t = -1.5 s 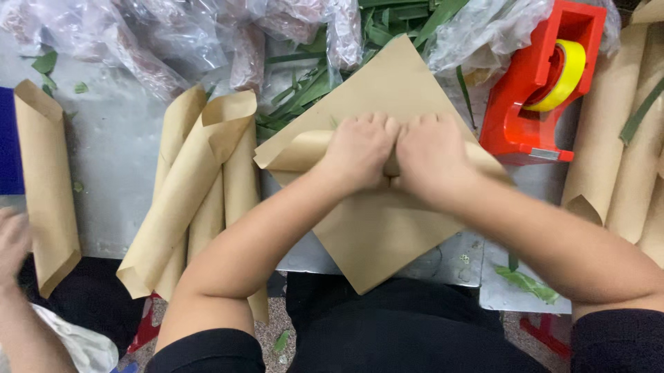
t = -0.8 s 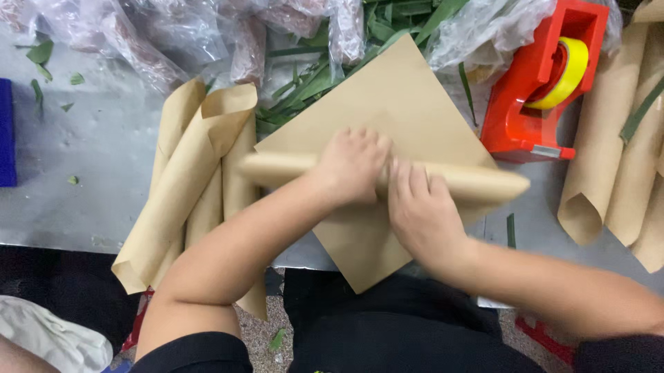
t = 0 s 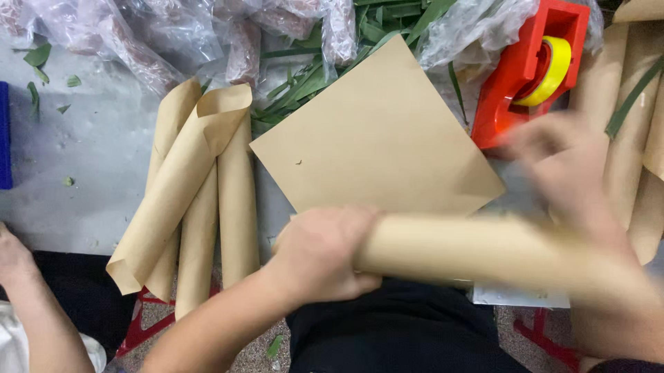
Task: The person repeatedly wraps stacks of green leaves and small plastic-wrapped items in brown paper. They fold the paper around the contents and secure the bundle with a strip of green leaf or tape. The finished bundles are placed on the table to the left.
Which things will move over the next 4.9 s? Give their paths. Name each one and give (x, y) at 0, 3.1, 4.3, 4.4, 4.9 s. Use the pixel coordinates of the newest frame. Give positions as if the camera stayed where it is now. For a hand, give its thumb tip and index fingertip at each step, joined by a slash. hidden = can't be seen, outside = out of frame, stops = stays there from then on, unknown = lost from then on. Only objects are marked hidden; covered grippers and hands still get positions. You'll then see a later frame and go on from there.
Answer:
stack of green leaves: hidden hidden (368, 275) (372, 270) (374, 163)
left hand: (373, 274)/(376, 215) (350, 169)/(365, 158) (381, 232)/(386, 222) (374, 229)/(369, 208) (370, 278)/(368, 250)
right hand: (504, 160)/(503, 157) outside (396, 240)/(387, 191) (404, 218)/(397, 186) (368, 223)/(357, 204)

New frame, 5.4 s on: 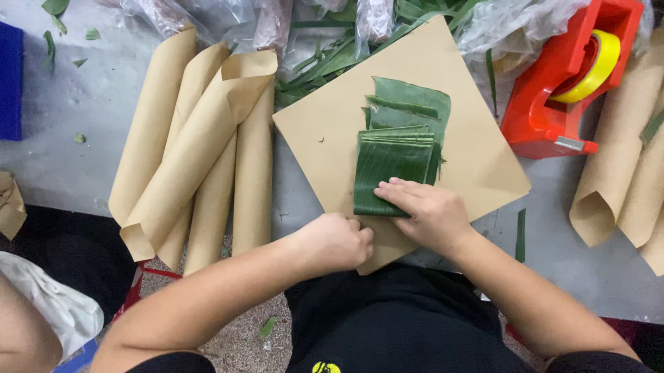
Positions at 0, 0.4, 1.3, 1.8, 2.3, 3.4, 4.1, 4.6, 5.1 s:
brown paper wrapper: (403, 147) (403, 147) (403, 147) (403, 147) (403, 147) (404, 159) (399, 145) (404, 134) (397, 169)
stack of green leaves: (399, 153) (399, 156) (396, 162) (395, 172) (394, 175) (418, 122) hidden hidden hidden
plastic-wrapped meat packet: (373, 21) (373, 21) (373, 21) outside (477, 129) hidden hidden hidden hidden
left hand: (355, 258)/(351, 251) (356, 265)/(356, 247) (372, 239)/(394, 211) (376, 233)/(388, 211) (371, 235)/(385, 213) (415, 144)/(413, 139) (388, 158)/(395, 128) (399, 138)/(410, 102) (376, 181)/(384, 146)
right hand: (391, 212)/(381, 192) (389, 215)/(379, 194) (390, 227)/(398, 217) outside (511, 124)/(488, 85) (411, 185)/(424, 134) (401, 166)/(421, 130) (409, 146)/(426, 116) (408, 205)/(415, 164)

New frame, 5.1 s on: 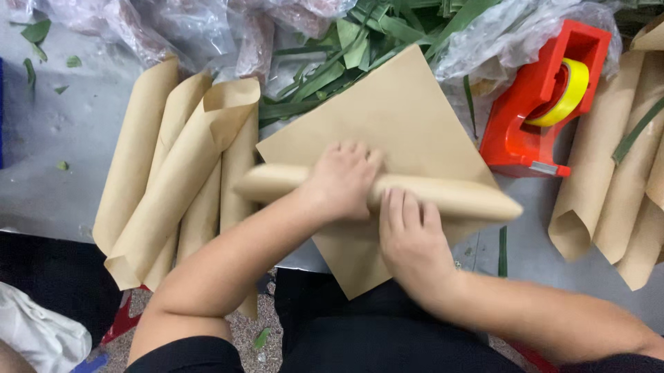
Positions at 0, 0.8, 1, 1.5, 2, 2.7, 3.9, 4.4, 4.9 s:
brown paper wrapper: (380, 193) (403, 188) (376, 183) (383, 183) (436, 201) hidden hidden hidden hidden
strip of clear tape: hidden hidden (541, 134) (464, 219) hidden hidden hidden hidden hidden
left hand: (361, 202)/(367, 168) (367, 258)/(367, 203) (370, 222)/(371, 187) (380, 216)/(375, 174) (410, 199)/(425, 186) (408, 233)/(416, 211) unknown
right hand: (391, 228)/(396, 188) (551, 138)/(554, 144) (557, 141)/(554, 153) (474, 218)/(472, 227) (428, 242)/(421, 204) (501, 51)/outside (510, 17)/(511, 2) unknown

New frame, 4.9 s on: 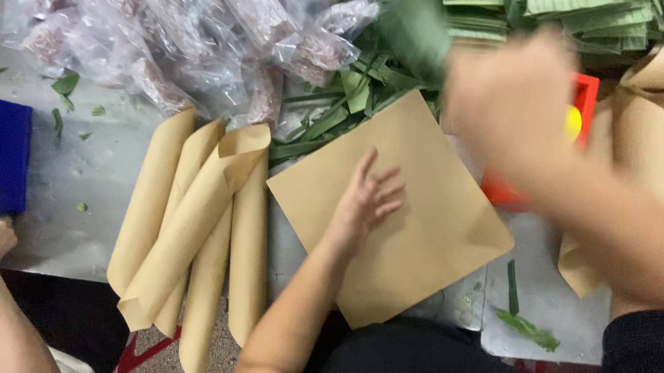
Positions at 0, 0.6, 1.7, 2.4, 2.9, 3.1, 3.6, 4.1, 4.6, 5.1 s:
stack of green leaves: (415, 41) (415, 218) (388, 213) (387, 211) (396, 243) (393, 237) (388, 240) (395, 243) (398, 240) (392, 241)
plastic-wrapped meat packet: hidden hidden hidden hidden hidden hidden (403, 114) (456, 242) (413, 245) (389, 246)
left hand: (367, 186)/(375, 158) (376, 242)/(388, 240) (387, 320)/(391, 295) (375, 329)/(380, 309) (370, 292)/(386, 266) (369, 283)/(384, 264) (374, 287)/(385, 265) (376, 287)/(390, 267) (372, 282)/(379, 274) (384, 296)/(384, 298)
right hand: (436, 108)/(451, 108) (420, 234)/(407, 204) (382, 265)/(378, 245) (380, 265)/(374, 244) (341, 168)/(348, 153) (298, 66)/(290, 36) (454, 93)/(438, 89) (455, 246)/(461, 228) (446, 230)/(438, 222) (391, 262)/(400, 230)

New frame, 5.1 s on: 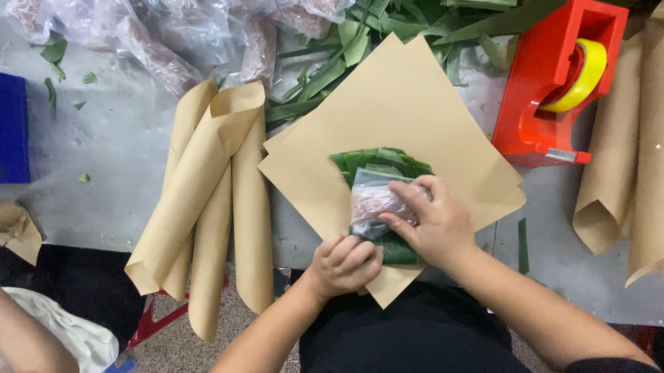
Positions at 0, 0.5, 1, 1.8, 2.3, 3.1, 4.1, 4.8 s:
brown paper wrapper: (392, 161) (391, 172) (392, 173) (384, 156) (384, 177) (472, 268) (392, 179) (385, 184)
stack of green leaves: (386, 197) (391, 153) hidden hidden hidden hidden hidden hidden
strip of clear tape: hidden hidden hidden hidden hidden hidden (529, 165) (541, 185)
left hand: (377, 251)/(377, 253) (384, 180)/(392, 168) (379, 173)/(384, 152) (384, 177)/(378, 132) (376, 180)/(376, 159) (382, 263)/(384, 214) (384, 212)/(387, 174) (380, 215)/(383, 176)
right hand: (386, 218)/(394, 185) (402, 195)/(412, 159) (396, 198)/(401, 161) (390, 168)/(401, 133) (400, 210)/(400, 171) (473, 200)/(474, 204) (522, 179)/(511, 195) (542, 190)/(539, 200)

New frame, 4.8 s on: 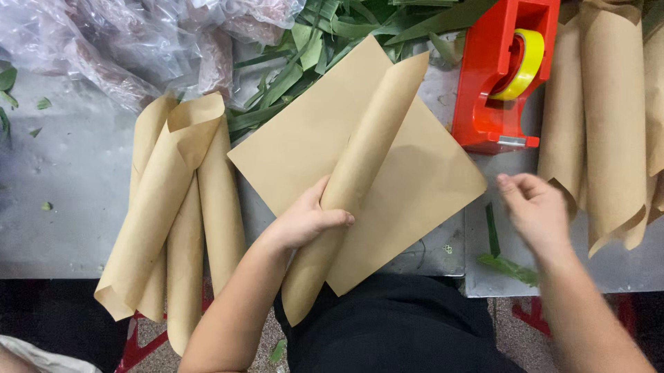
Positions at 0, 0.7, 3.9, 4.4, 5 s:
brown paper wrapper: (353, 186) (395, 195) hidden hidden hidden
stack of green leaves: hidden hidden (327, 142) (328, 145) (359, 167)
left hand: (350, 218)/(352, 179) (383, 244)/(384, 187) (315, 169)/(329, 148) (292, 145)/(329, 141) (351, 202)/(358, 179)
right hand: (502, 180)/(501, 190) (393, 234)/(400, 226) (358, 4)/outside outside (423, 177)/(399, 186)

